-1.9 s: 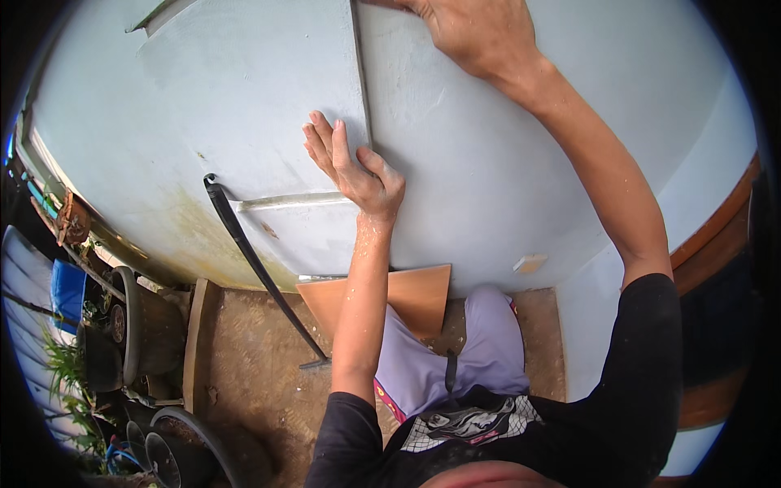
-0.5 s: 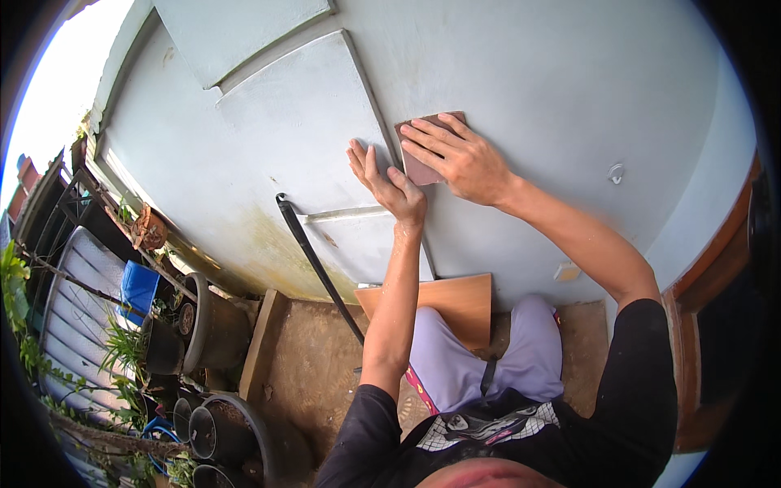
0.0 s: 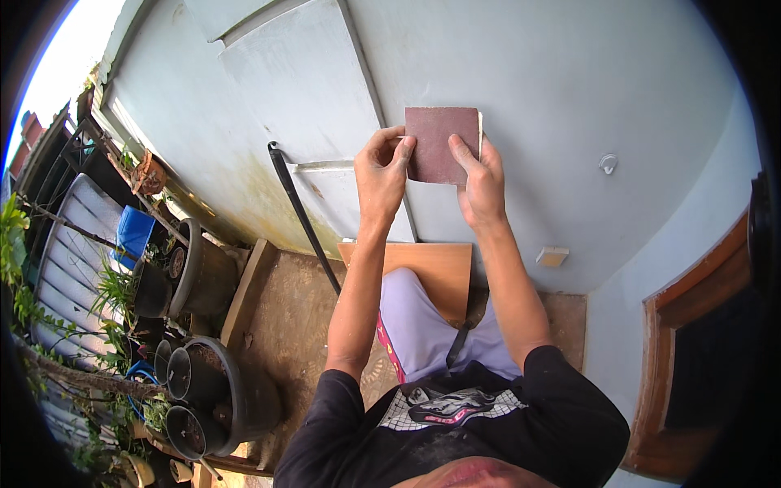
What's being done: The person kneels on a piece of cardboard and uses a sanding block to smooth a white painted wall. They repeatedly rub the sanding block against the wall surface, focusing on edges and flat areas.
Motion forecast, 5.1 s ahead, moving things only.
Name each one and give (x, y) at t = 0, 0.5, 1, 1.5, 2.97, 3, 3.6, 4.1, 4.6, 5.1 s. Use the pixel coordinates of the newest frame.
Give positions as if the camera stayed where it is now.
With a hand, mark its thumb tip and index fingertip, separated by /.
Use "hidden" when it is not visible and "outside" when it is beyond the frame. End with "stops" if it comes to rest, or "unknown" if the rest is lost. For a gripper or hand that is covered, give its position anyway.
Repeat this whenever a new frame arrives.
reddish-brown sandpaper sheet: (441, 144) (434, 159) (404, 141) (374, 39) (390, 109) (385, 91) (373, 72) (395, 120) (403, 154) (398, 150)
left hand: (411, 135)/(409, 132) (403, 148)/(398, 130) (403, 139)/(398, 131) (330, 53)/(321, 35) (336, 52)/(318, 27) (336, 53)/(318, 28) (326, 51)/(314, 27) stops
right hand: (453, 134)/(444, 121) (442, 161)/(432, 148) (398, 149)/(400, 129) (380, 17)/(389, 9) (387, 99)/(396, 98) (385, 93)/(395, 93) (372, 60)/(383, 63) (395, 129)/(404, 135) (398, 147)/(407, 152) (401, 152)/(408, 158)

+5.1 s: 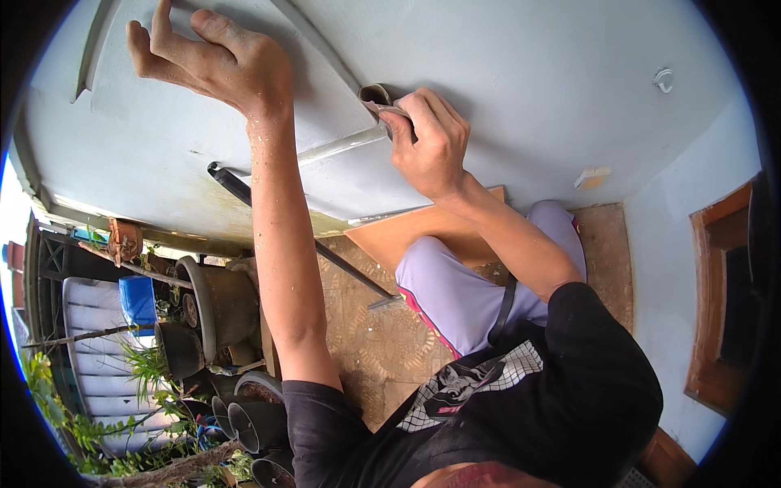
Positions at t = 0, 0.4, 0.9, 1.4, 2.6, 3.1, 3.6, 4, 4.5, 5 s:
reddish-brown sandpaper sheet: (382, 106) (323, 25) (366, 63) (367, 79) (309, 3) (309, 10) outside outside (325, 36) (409, 141)
left hand: (198, 14)/outside (188, 24)/(165, 3) (197, 18)/outside (195, 21)/(165, 8) outside outside (216, 0)/outside (218, 4)/outside outside outside
right hand: (388, 107)/(402, 113) (333, 33)/(347, 24) (378, 67)/(393, 65) (373, 86)/(390, 89) (319, 10)/(337, 9) (314, 15)/(331, 13) unknown

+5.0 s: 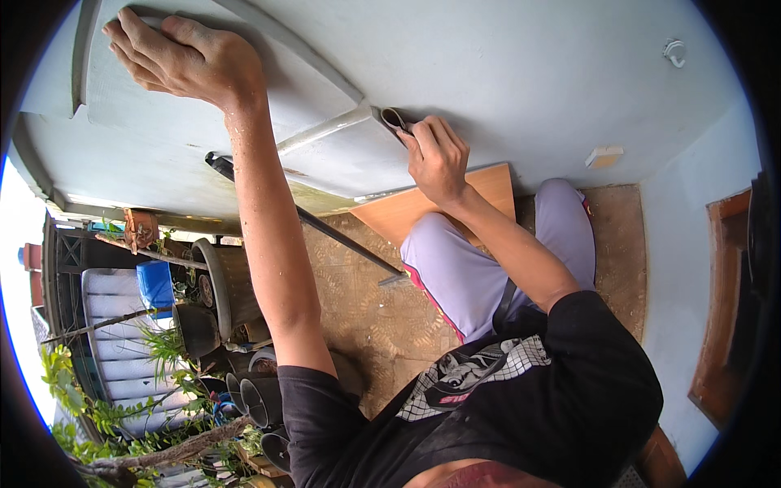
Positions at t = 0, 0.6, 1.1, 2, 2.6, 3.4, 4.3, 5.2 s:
reddish-brown sandpaper sheet: (398, 123) (420, 150) (444, 165) hidden hidden hidden hidden hidden
right hand: (404, 132)/(415, 139) (423, 153)/(430, 156) (447, 169)/(458, 168) unknown

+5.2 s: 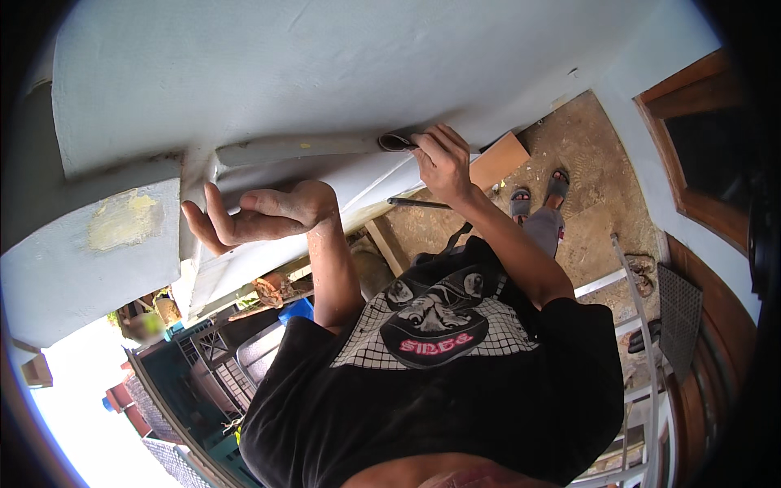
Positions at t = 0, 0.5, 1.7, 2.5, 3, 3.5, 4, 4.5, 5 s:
reddish-brown sandpaper sheet: (397, 143) (376, 147) (397, 141) (305, 139) (272, 142) (308, 138) (242, 139) (301, 140) (288, 148)
left hand: (238, 206)/(203, 182) (232, 209)/(195, 185) (234, 202)/(198, 184) (255, 202)/(221, 187) (265, 203)/(225, 190) (264, 195)/(230, 186) (259, 194)/(226, 185) (253, 185)/(221, 182) (253, 183)/(223, 179)
right hand: (407, 143)/(409, 142) (398, 149)/(394, 144) (405, 144)/(413, 140) (329, 136)/(326, 133) (304, 128)/(296, 127) (325, 135)/(326, 132) (266, 136)/(271, 132) (317, 147)/(318, 139) (280, 157)/(282, 135)

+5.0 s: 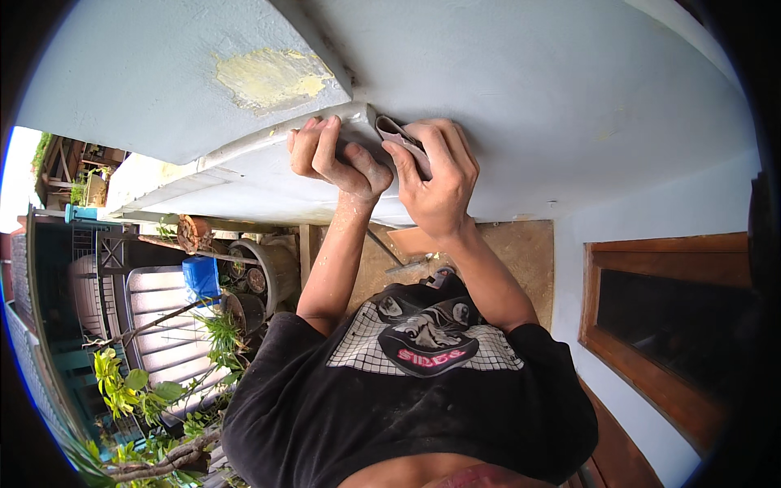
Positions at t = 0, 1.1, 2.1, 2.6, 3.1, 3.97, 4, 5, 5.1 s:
reddish-brown sandpaper sheet: (402, 142) (418, 159) (417, 118) (362, 1) (404, 91) (370, 17) (374, 38) (433, 154) (449, 156)
left hand: (350, 142)/(333, 119) (357, 148)/(337, 115) (369, 139)/(357, 116) (362, 142)/(350, 119) (361, 136)/(340, 115) (369, 152)/(352, 130) (369, 154)/(353, 132) (355, 134)/(340, 112) (356, 137)/(340, 114)
right hand: (388, 142)/(407, 130) (421, 162)/(427, 164) (407, 95)/(423, 104) (351, 7)/(383, 21) (389, 77)/(407, 89) (357, 31)/(386, 42) (362, 48)/(388, 59) (420, 145)/(431, 130) (430, 155)/(441, 123)

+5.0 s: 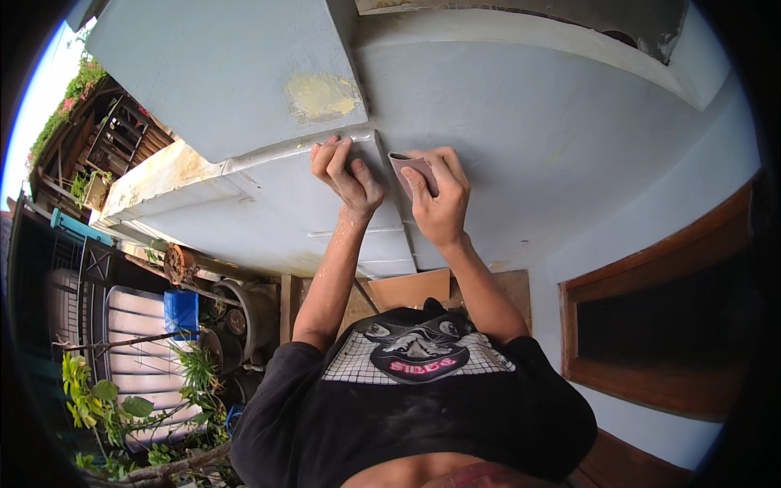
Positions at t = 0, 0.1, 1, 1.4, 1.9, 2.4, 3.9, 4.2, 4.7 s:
reddish-brown sandpaper sheet: (414, 173) (426, 173) (421, 213) (343, 203) (277, 85) (250, 102) (237, 121) (241, 118) (149, 20)
left hand: (355, 159)/(347, 139) (356, 160)/(347, 140) (407, 207)/(401, 203) (346, 214)/(341, 192) (318, 82)/(263, 57) (287, 102)/(244, 74) (269, 124)/(226, 101) (271, 114)/(228, 86) (184, 5)/outside
right hand: (405, 166)/(413, 155) (412, 172)/(420, 148) (426, 200)/(426, 172) (418, 169)/(431, 132) (512, 117)/(530, 94) (393, 9)/outside outside unknown

